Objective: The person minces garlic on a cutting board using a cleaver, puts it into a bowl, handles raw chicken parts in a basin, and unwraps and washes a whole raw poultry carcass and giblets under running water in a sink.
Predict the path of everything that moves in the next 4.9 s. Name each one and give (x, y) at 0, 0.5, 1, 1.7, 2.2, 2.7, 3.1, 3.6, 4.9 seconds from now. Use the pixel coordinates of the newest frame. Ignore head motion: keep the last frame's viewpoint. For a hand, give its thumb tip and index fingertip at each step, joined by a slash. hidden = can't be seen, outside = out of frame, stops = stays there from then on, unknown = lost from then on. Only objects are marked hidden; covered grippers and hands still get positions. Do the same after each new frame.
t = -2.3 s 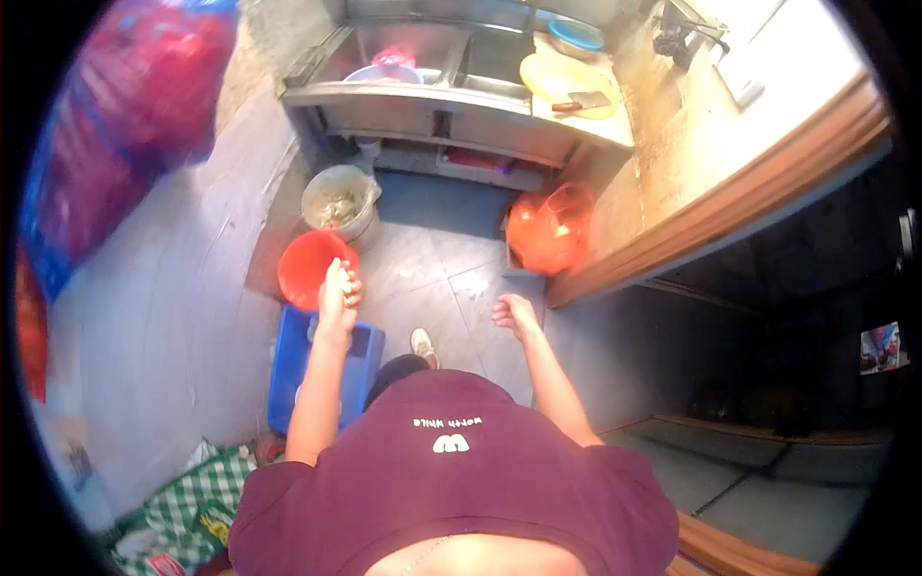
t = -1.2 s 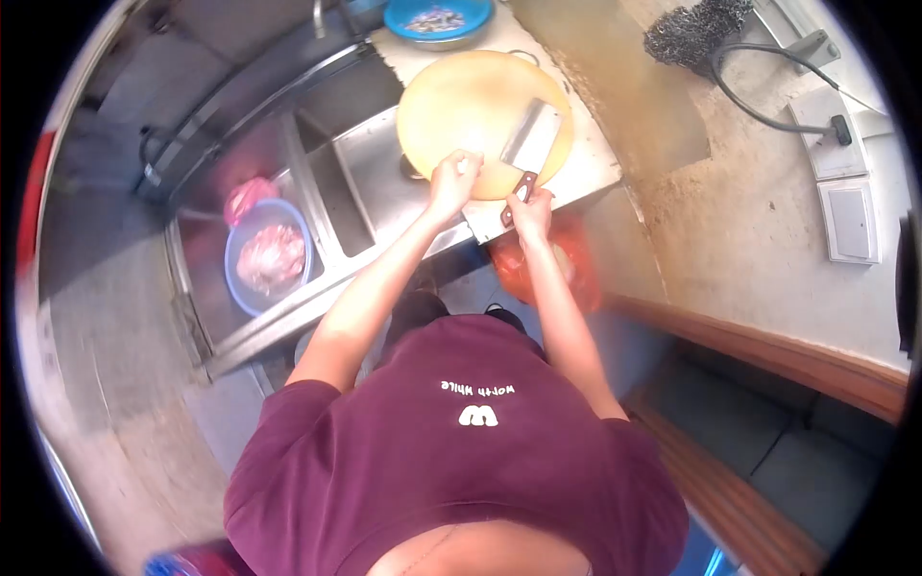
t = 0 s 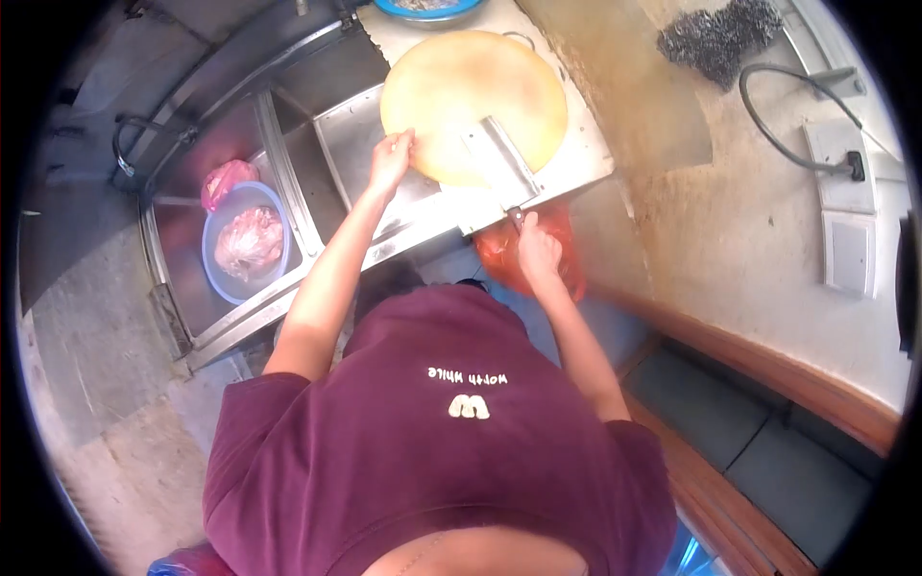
steel cleaver with brown handle: (500, 170) (527, 166) (544, 170) (496, 171) (532, 158) (527, 166) (516, 160) (517, 138) (524, 174)
peeled garlic: (408, 140) (469, 141) (444, 143) (409, 145) (460, 147) (500, 148) (455, 138) (462, 146) (505, 134)
left hand: (413, 129)/(418, 142) (485, 139)/(482, 135) (512, 143)/(504, 135) (425, 133)/(420, 134) (469, 148)/(465, 146) (473, 140)/(469, 131) (457, 145)/(456, 132) (468, 151)/(467, 143) (510, 138)/(505, 128)
right hand: (521, 231)/(532, 227) (542, 228)/(537, 224) (545, 231)/(542, 230) (503, 233)/(519, 223) (551, 216)/(537, 224) (529, 227)/(525, 235) (510, 227)/(520, 228) (506, 213)/(521, 206) (547, 224)/(524, 225)

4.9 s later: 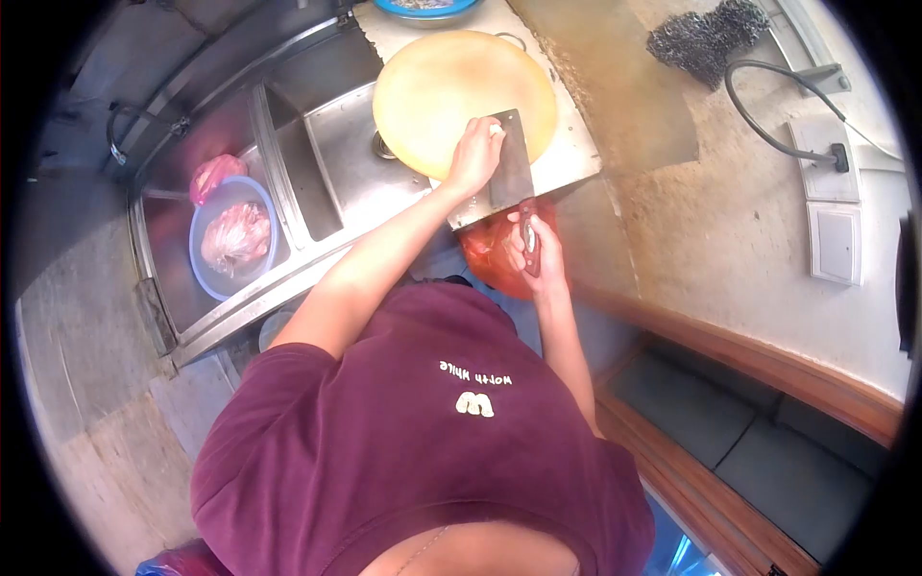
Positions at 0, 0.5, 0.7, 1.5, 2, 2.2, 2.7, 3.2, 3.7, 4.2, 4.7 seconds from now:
steel cleaver with brown handle: (513, 170) (536, 166) (522, 155) (484, 121) (497, 121) (458, 170) (472, 138) (478, 153) (483, 155) (463, 179) (480, 177)
peeled garlic: (496, 130) (440, 127) (449, 139) (400, 137) (392, 132) (383, 133) (377, 134) (484, 143) stops
left hand: (500, 134)/(495, 124) (445, 130)/(442, 126) (453, 142)/(453, 139) (400, 139)/(397, 135) (408, 142)/(404, 134) (396, 146)/(395, 134) (397, 139)/(391, 134) (400, 136)/(397, 137) (450, 151)/(446, 142) (395, 146)/(392, 146) (473, 139)/(465, 132)
right hand: (536, 218)/(513, 219) (531, 217)/(529, 218) (519, 212)/(518, 210) (487, 196)/(501, 180) (489, 197)/(501, 183) (469, 230)/(482, 220) (479, 209)/(491, 195) (486, 217)/(484, 207) (492, 227)/(496, 213) (487, 238)/(492, 226) (500, 235)/(491, 225)

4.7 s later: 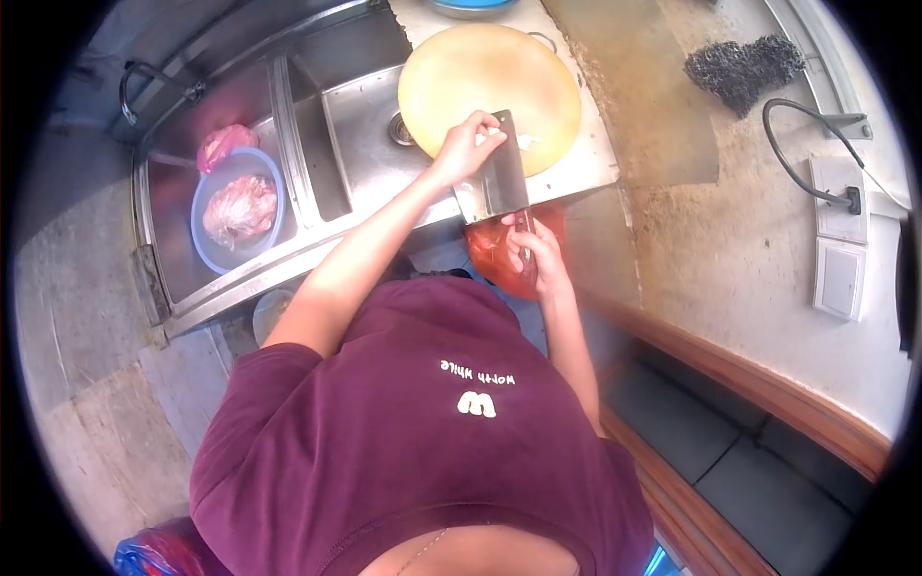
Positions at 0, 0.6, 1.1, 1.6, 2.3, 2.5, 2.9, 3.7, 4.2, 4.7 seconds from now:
steel cleaver with brown handle: (504, 174) (479, 173) (524, 161) (484, 167) (535, 171) (568, 175) (525, 167) (495, 154) (566, 182) (523, 163)
left hand: (500, 135)/(492, 127) (437, 110)/(438, 116) (489, 139)/(486, 132) (408, 108)/(418, 113) (525, 135)/(514, 125) (498, 132)/(496, 124) (466, 134)/(471, 128) (448, 123)/(444, 120) (508, 126)/(500, 123) (441, 104)/(445, 97)
right hand: (518, 234)/(510, 223) (490, 232)/(485, 220) (526, 222)/(524, 209) (497, 225)/(509, 211) (541, 232)/(530, 219) (558, 239)/(553, 225) (520, 237)/(521, 226) (504, 218)/(502, 209) (559, 247)/(555, 237) (514, 239)/(521, 227)

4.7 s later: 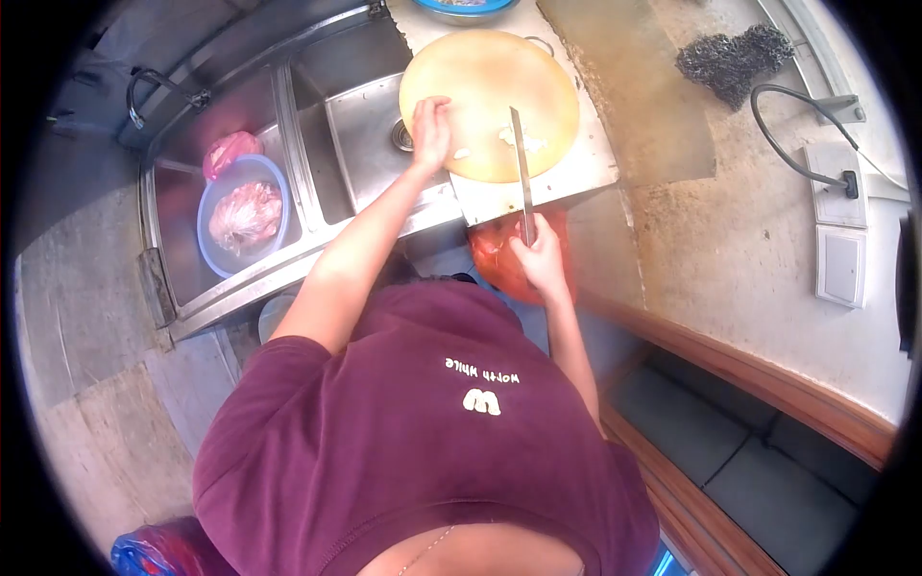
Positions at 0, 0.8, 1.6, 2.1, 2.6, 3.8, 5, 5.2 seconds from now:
steel cleaver with brown handle: (521, 164) (478, 169) (550, 140) (483, 162) (543, 167) (533, 134) (515, 137) (512, 131)
left hand: (440, 108)/(444, 101) (419, 139)/(415, 135) (463, 138)/(476, 120) (407, 130)/(406, 122) (530, 142)/(524, 122) (511, 141)/(510, 126) (500, 141)/(499, 138) (501, 144)/(500, 137)
right hand: (515, 239)/(522, 227) (498, 227)/(500, 216) (534, 216)/(549, 194) (500, 226)/(507, 214) (548, 221)/(541, 210) (550, 164)/(551, 159) (546, 168)/(545, 173) (543, 167)/(541, 173)

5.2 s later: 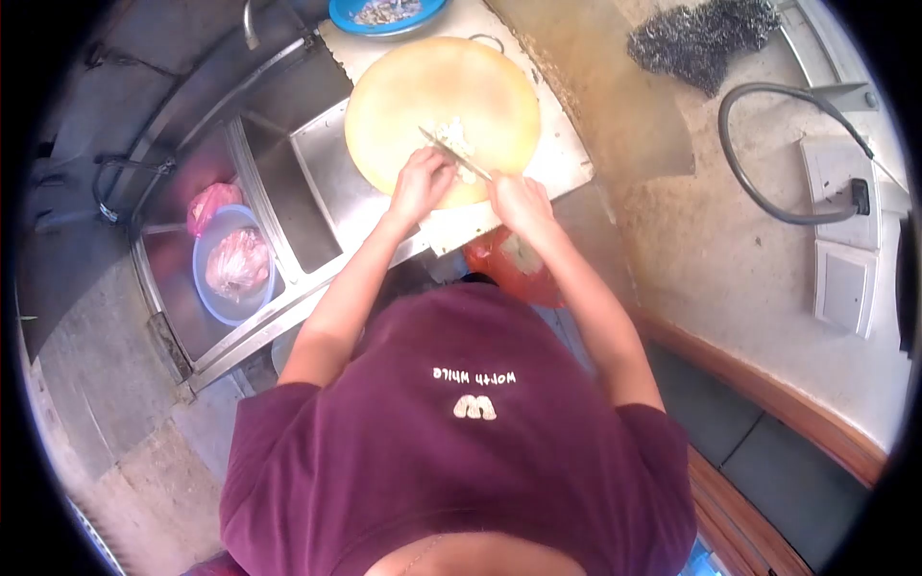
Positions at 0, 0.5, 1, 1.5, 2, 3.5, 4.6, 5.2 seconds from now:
steel cleaver with brown handle: (460, 157) (450, 163) (489, 141) (467, 156) (451, 147) (449, 145) (433, 152) (463, 134)
left hand: (452, 171)/(450, 164) (447, 181)/(443, 172) (452, 159)/(450, 131) (452, 162)/(451, 150) (446, 162)/(444, 155) (433, 161)/(430, 149) (414, 170)/(411, 160) (421, 138)/(423, 124)
right hand: (498, 191)/(499, 195) (490, 198)/(489, 199) (510, 178)/(515, 181) (487, 196)/(494, 200) (478, 190)/(481, 194) (471, 178)/(479, 186) (457, 185)/(465, 192) (483, 167)/(487, 173)

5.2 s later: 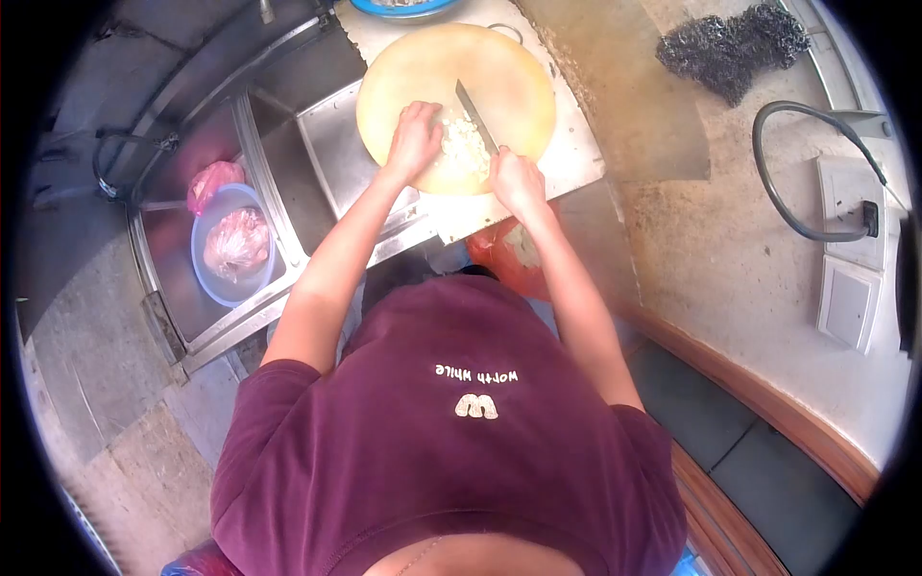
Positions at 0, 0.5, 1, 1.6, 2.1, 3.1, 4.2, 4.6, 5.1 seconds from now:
steel cleaver with brown handle: (480, 122) (484, 117) (460, 124) (438, 135) (468, 122) (504, 160) (448, 152) (541, 171) (455, 151)
peeled garlic: (461, 145) (468, 140) (465, 141) (465, 141) (469, 152) (463, 152) (456, 169) (474, 166) (439, 142)
left hand: (436, 124)/(439, 109) (445, 133)/(446, 121) (438, 142)/(436, 129) (430, 152)/(426, 139) (467, 151)/(459, 125) (422, 98)/(458, 92) (378, 131)/(380, 121) (469, 156)/(450, 127) (454, 133)/(429, 115)
right hand: (498, 157)/(501, 163) (504, 153)/(507, 161) (481, 157)/(488, 162) (463, 167)/(469, 171) (485, 151)/(490, 162) (530, 178)/(524, 197) (492, 169)/(496, 164) (554, 192)/(547, 201) (460, 186)/(458, 201)

